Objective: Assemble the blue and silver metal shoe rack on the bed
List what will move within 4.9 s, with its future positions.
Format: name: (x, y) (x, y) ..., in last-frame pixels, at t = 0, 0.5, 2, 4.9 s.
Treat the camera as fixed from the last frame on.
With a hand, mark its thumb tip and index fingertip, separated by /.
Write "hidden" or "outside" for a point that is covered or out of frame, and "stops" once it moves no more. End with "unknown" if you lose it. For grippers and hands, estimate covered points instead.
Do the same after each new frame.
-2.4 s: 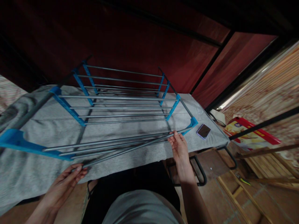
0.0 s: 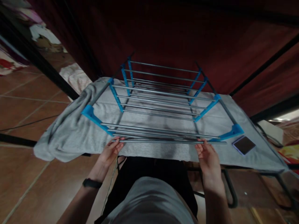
silver metal rod: (164, 142) (164, 144) (164, 148) (164, 151)
left hand: (120, 142)/(119, 138) (123, 141)/(121, 139) (128, 147)/(131, 143) (130, 151)/(130, 147)
right hand: (205, 142)/(204, 142) (203, 146)/(203, 146) (200, 151)/(200, 150) (208, 153)/(205, 152)

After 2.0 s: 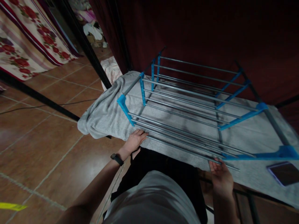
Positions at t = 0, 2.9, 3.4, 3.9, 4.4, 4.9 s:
silver metal rod: (180, 149) (180, 152) (181, 151) (176, 146) (177, 145) (174, 143)
left hand: (146, 139)/(149, 136) (147, 143)/(148, 139) (146, 137)/(144, 135) (139, 129)/(137, 129) (138, 130)/(137, 129) (134, 128)/(135, 126)
right hand: (221, 163)/(221, 162) (232, 167)/(229, 165) (232, 168)/(231, 167) (229, 166)/(230, 166) (235, 165)/(235, 165) (231, 162)/(230, 163)

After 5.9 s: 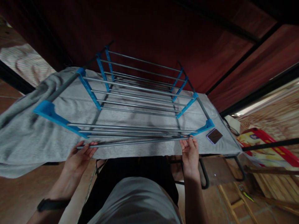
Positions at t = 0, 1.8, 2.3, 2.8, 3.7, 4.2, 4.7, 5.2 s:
silver metal rod: (139, 142) (148, 149) (149, 148) (148, 146) (146, 143) (144, 141) stops
left hand: (90, 146)/(86, 143) (96, 146)/(107, 143) (96, 148)/(105, 142) (97, 148)/(104, 142) (101, 149)/(99, 146) (97, 149)/(96, 147) (95, 149)/(92, 146) (95, 150)/(93, 146)

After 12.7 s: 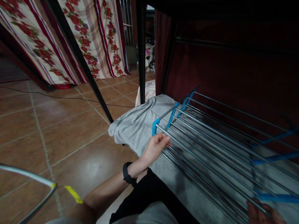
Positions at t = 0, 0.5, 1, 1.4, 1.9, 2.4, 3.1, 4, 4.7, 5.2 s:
silver metal rod: (199, 160) (199, 162) (201, 166) (200, 161) (202, 166) (204, 168) (203, 165) (203, 164) (202, 160) (201, 160)
left hand: (171, 137)/(169, 144) (172, 140)/(180, 139) (171, 140)/(178, 140) (171, 141)/(177, 138) (164, 138)/(174, 137) (163, 137)/(174, 136) (158, 130)/(158, 118) (158, 129)/(159, 120) (158, 128)/(159, 118) (157, 128)/(161, 119)

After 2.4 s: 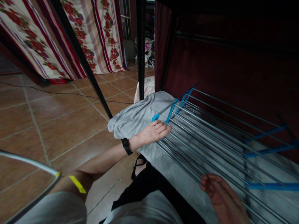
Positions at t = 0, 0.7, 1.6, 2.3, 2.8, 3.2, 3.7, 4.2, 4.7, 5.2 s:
silver metal rod: (200, 159) (199, 156) (200, 155) (199, 152) stops
left hand: (162, 131)/(172, 130) (157, 124)/(157, 113) (157, 123)/(158, 115) (157, 123)/(158, 113) (156, 123)/(160, 114) (156, 123)/(160, 114) (157, 123)/(160, 115) (154, 124)/(160, 117) stops
right hand: (217, 183)/(211, 177) (199, 164)/(202, 154) (199, 160)/(198, 152) (198, 159)/(199, 150) (198, 158)/(199, 151) stops

